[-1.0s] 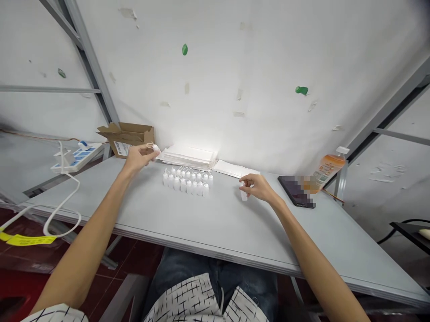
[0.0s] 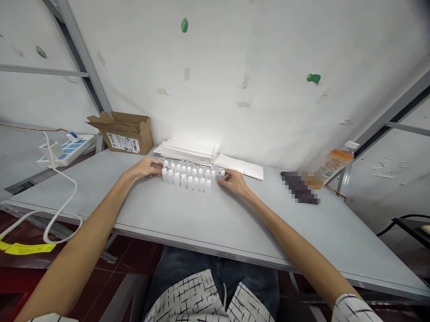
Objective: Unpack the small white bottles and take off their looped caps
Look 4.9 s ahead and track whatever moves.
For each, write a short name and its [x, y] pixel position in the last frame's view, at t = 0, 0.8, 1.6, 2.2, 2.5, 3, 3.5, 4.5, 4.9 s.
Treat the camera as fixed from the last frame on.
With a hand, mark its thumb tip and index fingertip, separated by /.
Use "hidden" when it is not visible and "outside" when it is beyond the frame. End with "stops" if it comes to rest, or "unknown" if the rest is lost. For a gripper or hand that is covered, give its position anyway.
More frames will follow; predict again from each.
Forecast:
white padded envelope: [240, 166] [240, 166] [240, 166] [262, 154] [245, 162] [229, 156] [226, 146] [208, 129] [195, 145]
left hand: [165, 172]/[167, 170] [161, 145]/[162, 145] [231, 155]/[225, 164] [224, 153]/[221, 158] [233, 167]/[246, 150] [218, 153]/[232, 147] [226, 148]/[232, 148] [211, 134]/[212, 129] [192, 148]/[192, 136]
right hand: [220, 181]/[221, 179] [228, 186]/[228, 167] [252, 175]/[252, 166] [268, 164]/[265, 162] [261, 167]/[256, 164] [260, 172]/[256, 165] [256, 169]/[251, 172] [259, 167]/[260, 172] [260, 167]/[262, 173]

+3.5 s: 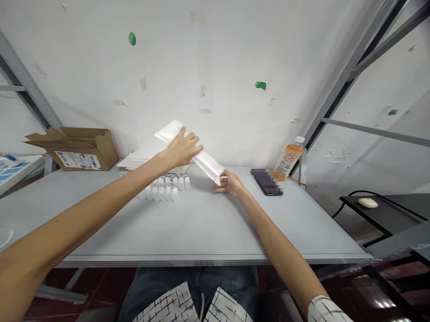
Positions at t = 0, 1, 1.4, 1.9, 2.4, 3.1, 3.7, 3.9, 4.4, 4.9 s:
white padded envelope: [191, 152] [173, 137] [164, 153] stops
small white bottle: hidden [223, 168] [223, 168] [217, 171] [214, 184] [208, 196] [199, 194] [199, 194] [197, 196] [191, 192]
small white bottle: hidden [231, 179] [231, 179] [228, 181] [226, 186] [229, 182] [213, 188] [208, 190] [204, 191] [197, 189]
left hand: [190, 154]/[196, 153] [175, 141]/[178, 137] [160, 157]/[160, 145] [159, 151]/[158, 147] [211, 189]/[210, 187] [212, 200]/[206, 202] [203, 199]/[192, 207] [200, 199]/[189, 208] [185, 193]/[172, 209] [110, 151]/[119, 165]
right hand: [224, 171]/[220, 174] [227, 168]/[228, 173] [227, 168]/[230, 174] [224, 171]/[226, 177] [215, 184]/[225, 187] [227, 185]/[226, 182] [212, 196]/[206, 181] [208, 197]/[201, 184] [199, 201]/[198, 194] [189, 193]/[193, 193]

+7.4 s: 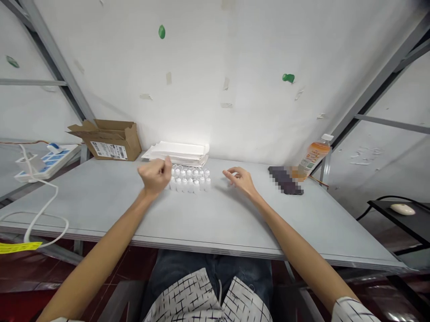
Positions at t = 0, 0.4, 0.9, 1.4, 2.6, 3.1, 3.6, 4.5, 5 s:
small white bottle: [208, 183] [208, 183] [208, 183] [208, 183] [208, 183] [208, 183] [207, 183] [237, 177] [229, 178]
right hand: [224, 172]/[226, 177] [246, 175]/[248, 181] [246, 177]/[247, 182] [248, 176]/[241, 177] [244, 183]/[239, 188] [242, 181]/[236, 184] [209, 175]/[208, 175] [243, 172]/[243, 174] [236, 177]/[235, 177]

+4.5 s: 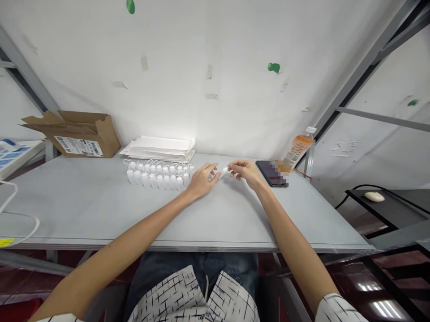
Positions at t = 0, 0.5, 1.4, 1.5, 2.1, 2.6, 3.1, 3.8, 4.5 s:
small white bottle: [224, 172] [216, 173] [216, 173] [212, 172] [216, 179] [216, 182] stops
left hand: [220, 173]/[221, 165] [219, 172]/[219, 175] [220, 170]/[221, 178] [218, 168]/[219, 176] [219, 173]/[220, 181] stops
right hand: [228, 166]/[229, 168] [221, 171]/[221, 172] [229, 166]/[230, 166] [228, 169]/[228, 169] [240, 163]/[241, 162] [259, 167]/[271, 165] stops

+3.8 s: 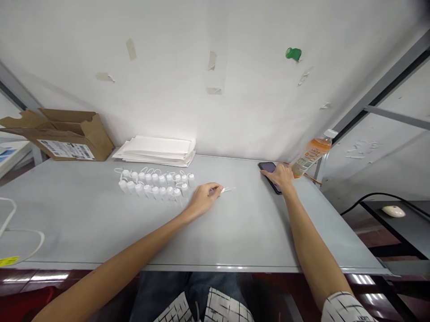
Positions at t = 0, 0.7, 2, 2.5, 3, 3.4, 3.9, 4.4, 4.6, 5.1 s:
left hand: [222, 187]/[224, 194] [221, 186]/[222, 194] [222, 189]/[223, 196] [221, 188]/[223, 195] [223, 189]/[223, 195] [222, 186]/[222, 193] [219, 185]/[223, 185] stops
right hand: [263, 171]/[277, 168] [263, 171]/[278, 166] [262, 172]/[276, 169] [262, 172]/[274, 170] [262, 172]/[275, 166] [262, 172]/[274, 165] [226, 176]/[225, 174] [223, 182]/[222, 187] [224, 182]/[223, 186] [226, 179]/[225, 183]

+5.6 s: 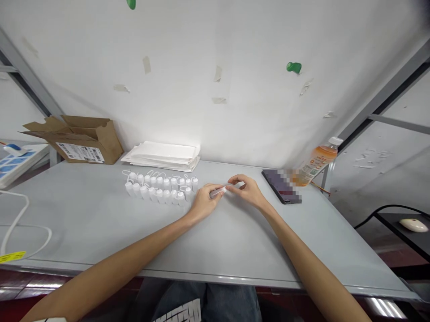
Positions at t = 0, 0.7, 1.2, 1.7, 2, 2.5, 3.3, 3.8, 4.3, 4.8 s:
small white bottle cap: [224, 189] [225, 190] [225, 193] [227, 192] [228, 192] [228, 192] [227, 191] [227, 191] [241, 182] [246, 185]
right hand: [227, 187]/[228, 184] [225, 186]/[230, 197] [224, 190]/[230, 199] [227, 193]/[225, 197] [229, 195]/[224, 196] [229, 191]/[226, 193] [228, 192]/[224, 192] [229, 192]/[226, 191] [241, 184]/[239, 182] [248, 187]/[243, 184]

